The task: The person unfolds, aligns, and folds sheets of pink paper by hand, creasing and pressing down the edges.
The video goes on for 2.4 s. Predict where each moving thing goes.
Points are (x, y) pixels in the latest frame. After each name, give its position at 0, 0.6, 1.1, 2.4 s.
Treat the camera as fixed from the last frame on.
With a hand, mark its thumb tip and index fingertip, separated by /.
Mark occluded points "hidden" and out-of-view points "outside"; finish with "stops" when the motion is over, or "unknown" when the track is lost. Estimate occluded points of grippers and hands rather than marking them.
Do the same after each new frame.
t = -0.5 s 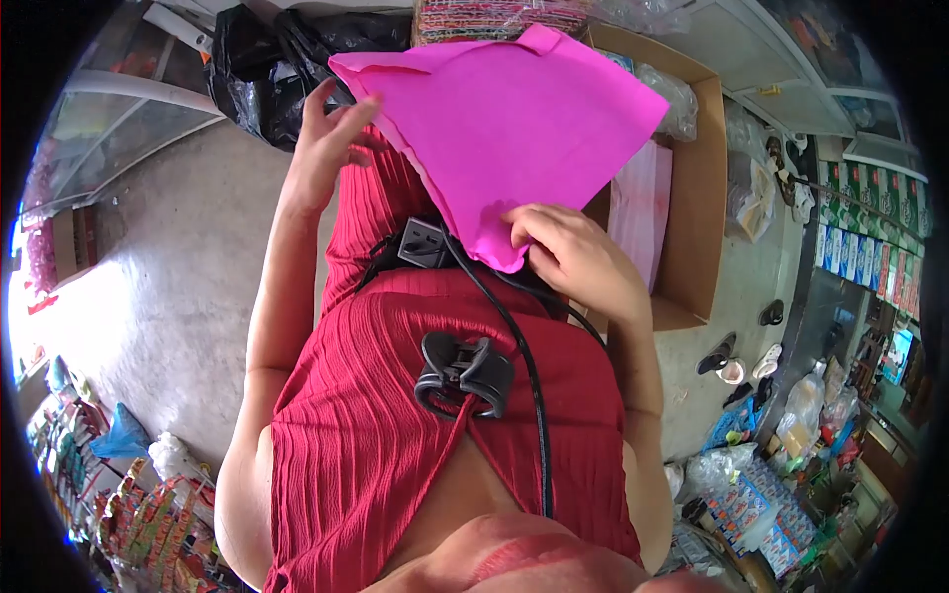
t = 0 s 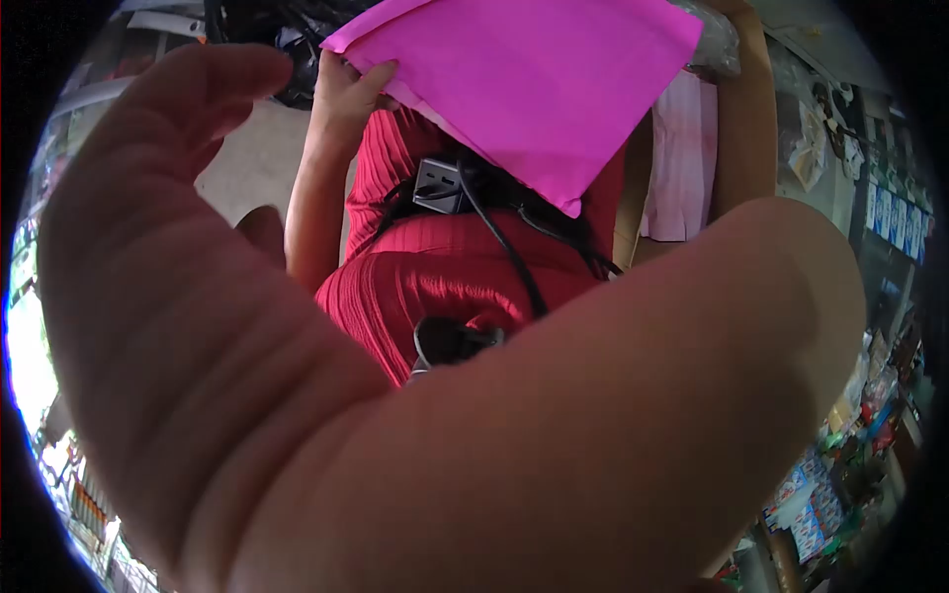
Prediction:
bright pink paper sheets: (526, 77) (541, 19) (524, 60) (531, 56)
left hand: (391, 61)/(382, 36) (397, 65)/(377, 39) (407, 66)/(368, 39) (388, 114)/(370, 97)
right hand: (440, 232)/(383, 140) (606, 23)/outside (614, 38)/(620, 19) (617, 189)/(595, 141)

